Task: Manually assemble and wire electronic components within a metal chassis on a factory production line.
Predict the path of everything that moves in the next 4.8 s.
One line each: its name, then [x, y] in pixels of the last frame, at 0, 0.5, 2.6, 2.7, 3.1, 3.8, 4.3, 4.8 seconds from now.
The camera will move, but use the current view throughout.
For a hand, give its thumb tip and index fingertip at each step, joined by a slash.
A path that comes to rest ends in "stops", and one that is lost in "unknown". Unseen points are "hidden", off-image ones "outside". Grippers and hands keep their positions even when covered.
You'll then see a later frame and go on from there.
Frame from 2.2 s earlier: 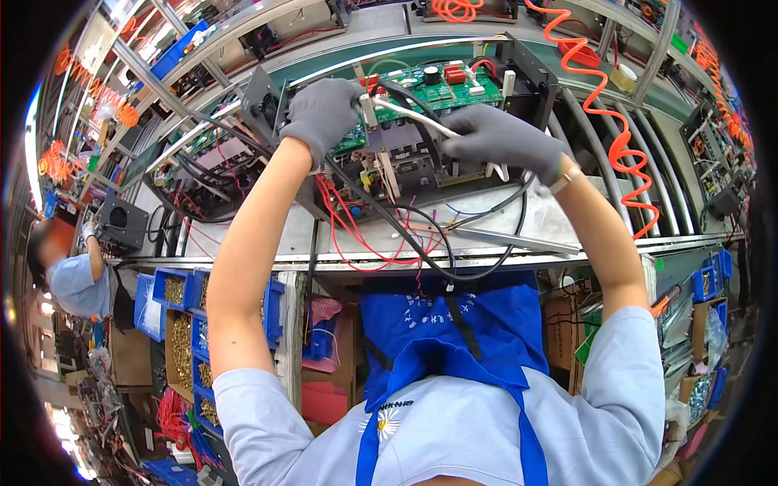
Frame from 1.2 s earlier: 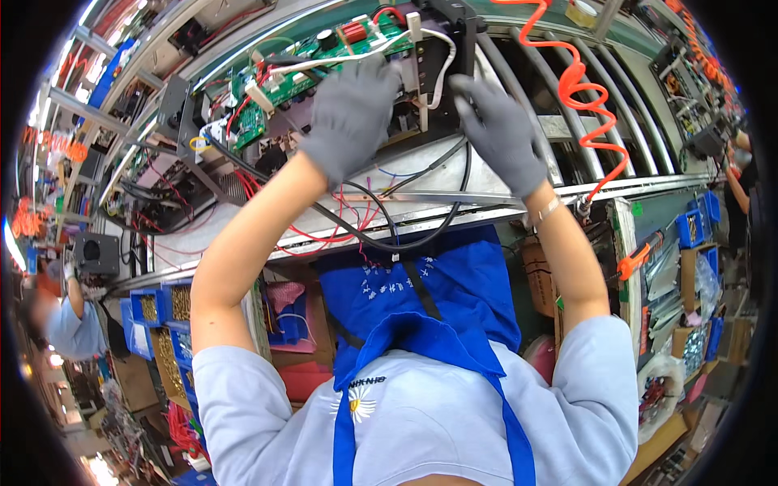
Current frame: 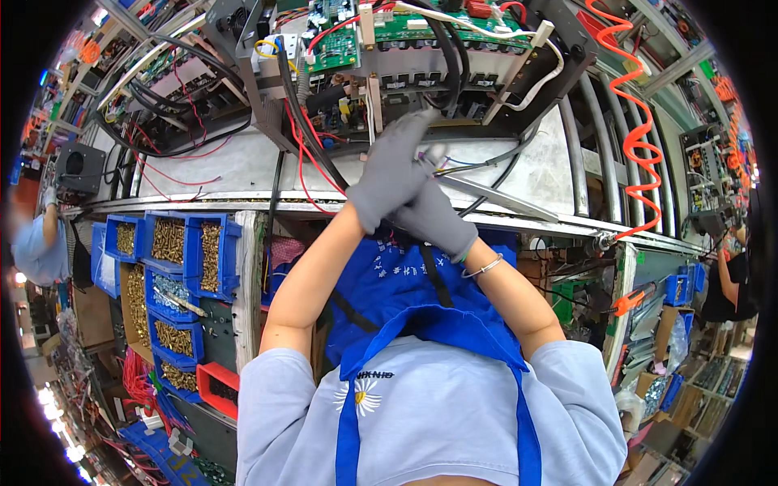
long silver metal bar: [489, 194] [489, 194] [489, 194] [489, 194] [471, 187] stops
twisted red-black wire with white plug: [395, 173] [398, 174] [398, 174] [398, 174] [529, 170] [584, 145] [517, 147] [530, 76]
left hand: [431, 144]/[415, 106] [371, 121]/[362, 125] [373, 107]/[382, 110] [375, 107]/[383, 109] [460, 165]/[458, 143] [552, 177]/[550, 160] [496, 66]/[502, 65] [493, 123]/[492, 105]
right hand: [383, 197]/[387, 189] [419, 170]/[425, 147] [403, 95]/[402, 98] [410, 96]/[409, 101] [570, 186]/[567, 182] [597, 113]/[584, 84] [522, 96]/[519, 74] [524, 13]/[538, 20]

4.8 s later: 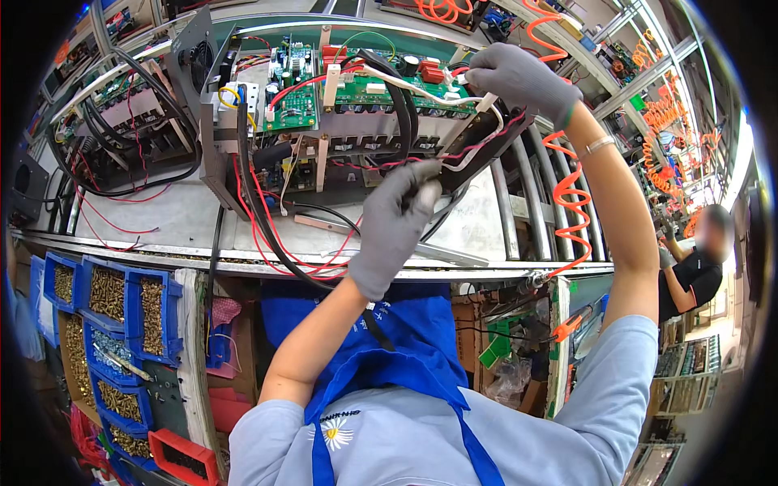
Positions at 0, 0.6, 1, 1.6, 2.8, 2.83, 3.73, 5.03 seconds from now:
twisted red-black wire with white plug: [477, 145] [457, 147] [448, 156] [430, 176] [444, 176] stops
thin black cable with white plug: [340, 216] [340, 216] [340, 216] [340, 216] [361, 245] [362, 240] [292, 226] [278, 187]
left hand: [436, 187]/[433, 168] [415, 230]/[417, 214] [421, 231]/[424, 218] [360, 254]/[356, 231] [398, 271]/[392, 231] [407, 278]/[402, 237] [309, 244]/[308, 240] [266, 233]/[261, 219]
right hand: [472, 79]/[483, 84] [460, 77]/[474, 83] [454, 79]/[469, 83] [437, 89]/[443, 70] [442, 341]/[408, 287] [434, 342]/[407, 293] [292, 170]/[288, 184] [288, 168]/[282, 164]

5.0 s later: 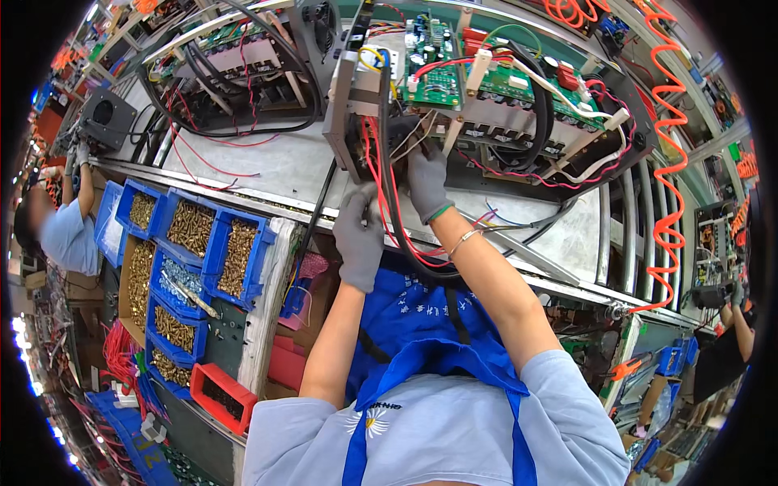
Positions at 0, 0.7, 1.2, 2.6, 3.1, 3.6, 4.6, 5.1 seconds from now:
long silver metal bar: [501, 237] [501, 237] [501, 237] [501, 237] [501, 237] [501, 237] [588, 272] [707, 256]
left hand: [378, 201]/[375, 186] [390, 182]/[391, 172] unknown
right hand: [409, 141]/[403, 136] [472, 219]/[478, 193] [471, 222]/[476, 198] [470, 222]/[472, 200] [468, 227]/[473, 203] [496, 238]/[506, 213] [621, 336]/[632, 319] [642, 340]/[651, 324]

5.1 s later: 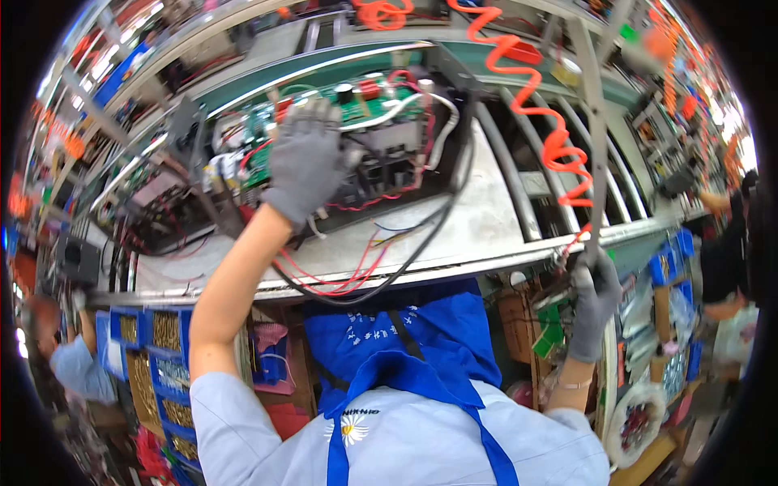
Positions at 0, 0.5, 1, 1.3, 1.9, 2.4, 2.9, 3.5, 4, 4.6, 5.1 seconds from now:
long silver metal bar: [597, 140] [443, 131] [356, 148] [319, 110] [304, 110] [308, 112] [309, 116] [308, 116] [292, 110] [300, 114] [300, 114]
left hand: [346, 145]/[329, 108] [398, 126]/[416, 87] [390, 140]/[404, 108] [385, 145]/[398, 127] [402, 148]/[407, 123] [390, 142]/[403, 121] [389, 148]/[397, 119] [335, 311]/[314, 285] [318, 317]/[290, 293] [173, 348]/[168, 332] [158, 330]/[158, 326]
right hand: [577, 266]/[581, 245] [490, 248]/[483, 222] [408, 171]/[411, 138] [375, 113]/[373, 86] [349, 97]/[355, 79] [347, 105]/[349, 89] [314, 115]/[311, 86] [301, 125]/[303, 106] [315, 107]/[301, 84] [414, 257]/[409, 224] [441, 245]/[438, 213]

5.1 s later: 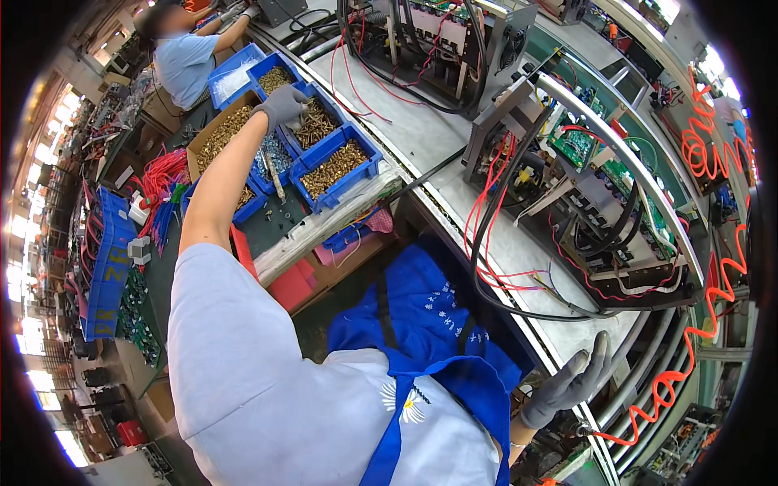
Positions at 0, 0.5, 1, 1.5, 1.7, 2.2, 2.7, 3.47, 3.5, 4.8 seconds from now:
long silver metal bar: [638, 164] [638, 164] [638, 164] [638, 164] [638, 164] [638, 164] [638, 164] [638, 164] [638, 164] [643, 180]
brass screw: hidden hidden hidden [662, 282] [680, 269] [681, 265] [683, 261] hidden hidden hidden
left hand: [303, 108]/[306, 106] [439, 241]/[451, 244] [494, 332]/[486, 350] [486, 318]/[492, 311] [470, 319]/[472, 314] [473, 311]/[480, 307] [500, 296]/[489, 313] [560, 240]/[568, 200] [558, 222]/[577, 169] [566, 158]/[616, 126]
right hand: [585, 354]/[604, 334] [504, 315]/[533, 286] [492, 346]/[501, 331] [652, 293]/[646, 285] [676, 277]/[669, 272] [681, 253]/[668, 252] [669, 266]/[659, 280] [596, 242]/[597, 231] [603, 224]/[602, 214] [569, 264]/[572, 281]

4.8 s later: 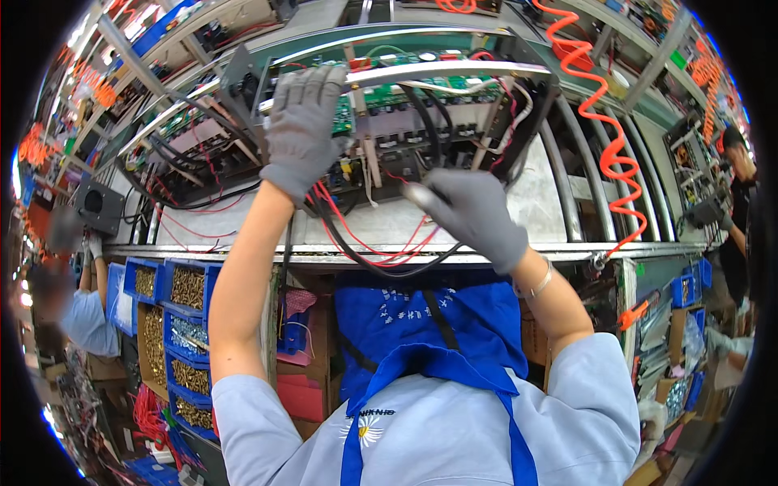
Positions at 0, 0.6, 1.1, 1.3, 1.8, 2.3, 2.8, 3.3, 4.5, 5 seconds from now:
pneumatic screwdriver: [597, 264] [599, 263] [603, 253] [633, 227] [575, 225] [557, 179] [646, 270] [622, 272] [618, 283] [641, 286]
small black screw: hidden hidden hidden hidden hidden hidden [458, 270] [445, 283] [454, 272] [461, 264]
left hand: [344, 127]/[343, 67] [279, 200]/[263, 167] [183, 379]/[180, 372] [185, 392]/[184, 390] [249, 424]/[247, 424] [191, 378]/[199, 369] [437, 270]/[448, 268] [420, 262]/[436, 269] [434, 259]/[446, 269] [441, 249]/[455, 263]
right hand: [412, 194]/[437, 197] [578, 275]/[609, 260] [601, 238]/[606, 230] [643, 228]/[637, 206] [552, 212]/[554, 179] [520, 190]/[528, 166] [596, 286]/[604, 223] [569, 289]/[575, 225] [564, 305]/[577, 234] [576, 295]/[601, 227]

